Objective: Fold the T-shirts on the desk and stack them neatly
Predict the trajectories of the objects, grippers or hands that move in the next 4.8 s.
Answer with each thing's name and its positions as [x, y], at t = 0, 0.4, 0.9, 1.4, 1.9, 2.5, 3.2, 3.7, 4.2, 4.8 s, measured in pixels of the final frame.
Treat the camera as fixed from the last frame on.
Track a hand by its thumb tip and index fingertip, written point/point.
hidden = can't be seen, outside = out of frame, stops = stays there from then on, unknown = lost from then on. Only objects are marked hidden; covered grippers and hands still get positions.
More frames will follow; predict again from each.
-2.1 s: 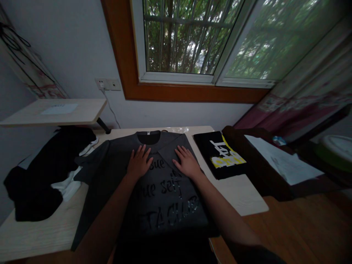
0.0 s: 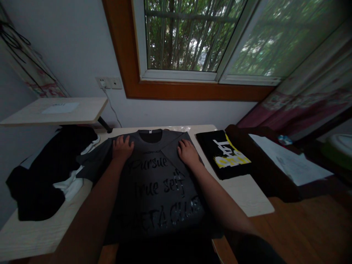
left hand: [132, 143]/[128, 136] [133, 143]/[128, 136] [133, 143]/[129, 136] [127, 158]/[124, 149] [126, 159]/[123, 151] [125, 160]/[124, 151] [101, 159]/[104, 153] [88, 158]/[82, 158] [119, 145]/[116, 133] [104, 182]/[108, 170]
right hand: [179, 148]/[180, 141] [177, 140]/[181, 134] [178, 139]/[181, 133] [182, 149]/[183, 141] [184, 152]/[184, 145] stops

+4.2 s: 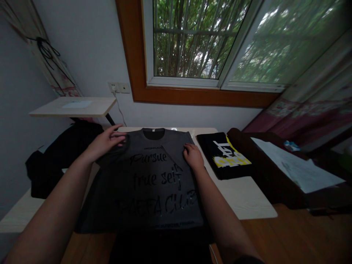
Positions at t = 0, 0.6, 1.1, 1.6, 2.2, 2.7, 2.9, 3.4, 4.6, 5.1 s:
left hand: [122, 136]/[121, 126] [106, 172]/[111, 161] [103, 172]/[107, 166] [101, 173]/[108, 166] [101, 175]/[109, 166] [106, 172]/[111, 165] [110, 173]/[117, 164] [117, 178]/[126, 172] [132, 140]/[129, 134] [127, 142]/[128, 140]
right hand: [186, 150]/[183, 146] [185, 150]/[183, 146] [156, 155]/[153, 149] [139, 157]/[138, 147] [146, 154]/[143, 156] [146, 155]/[143, 156] [146, 155]/[142, 154] [140, 160]/[138, 157] [140, 161]/[138, 158] [141, 163]/[138, 158]

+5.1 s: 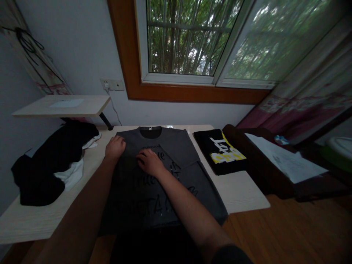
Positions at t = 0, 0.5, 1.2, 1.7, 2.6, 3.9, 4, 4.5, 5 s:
left hand: [124, 141]/[124, 139] [126, 147]/[126, 139] [112, 156]/[113, 149] [112, 153]/[113, 146] stops
right hand: [139, 162]/[136, 158] [159, 170]/[155, 164] [189, 150]/[189, 145] stops

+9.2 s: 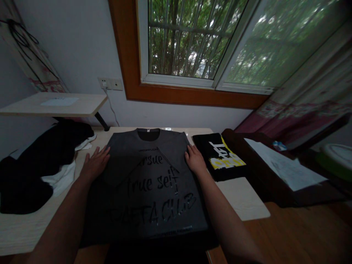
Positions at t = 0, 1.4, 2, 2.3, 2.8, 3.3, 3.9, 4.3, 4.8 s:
dark gray T-shirt with black lettering: [147, 184] [147, 185] [147, 185] [148, 185] [148, 183] [148, 178] stops
left hand: [108, 156]/[110, 148] [108, 156]/[110, 148] [108, 156]/[110, 149] [108, 156]/[110, 148] [108, 152]/[110, 145] [111, 142]/[113, 136] [114, 139]/[115, 133] [109, 150]/[111, 142] [109, 145]/[111, 138]
right hand: [186, 153]/[188, 146] [186, 153]/[187, 146] [187, 153]/[187, 146] [187, 153]/[187, 146] [188, 151]/[187, 144] [186, 143]/[184, 136] [183, 140]/[184, 135] [185, 148]/[186, 143] [184, 144]/[185, 140]

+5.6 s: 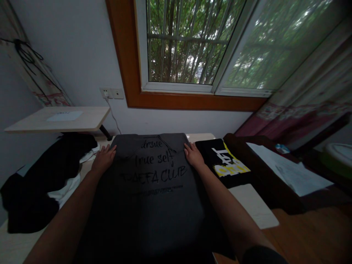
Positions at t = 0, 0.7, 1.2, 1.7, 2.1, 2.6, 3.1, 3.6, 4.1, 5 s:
left hand: [115, 152]/[115, 146] [113, 150]/[113, 143] [117, 148]/[115, 139] [145, 161]/[146, 153] [129, 171]/[130, 162] [136, 178]/[138, 167] [144, 179]/[145, 167] [118, 188]/[121, 176] [104, 194]/[107, 181] [98, 196]/[100, 184]
right hand: [185, 150]/[185, 144] [186, 147]/[186, 142] [183, 145]/[185, 139] [163, 159]/[165, 151] [191, 166]/[189, 159] [174, 170]/[174, 161] [164, 175]/[166, 164] [192, 178]/[192, 168] [194, 178]/[193, 168] [199, 178]/[196, 171]

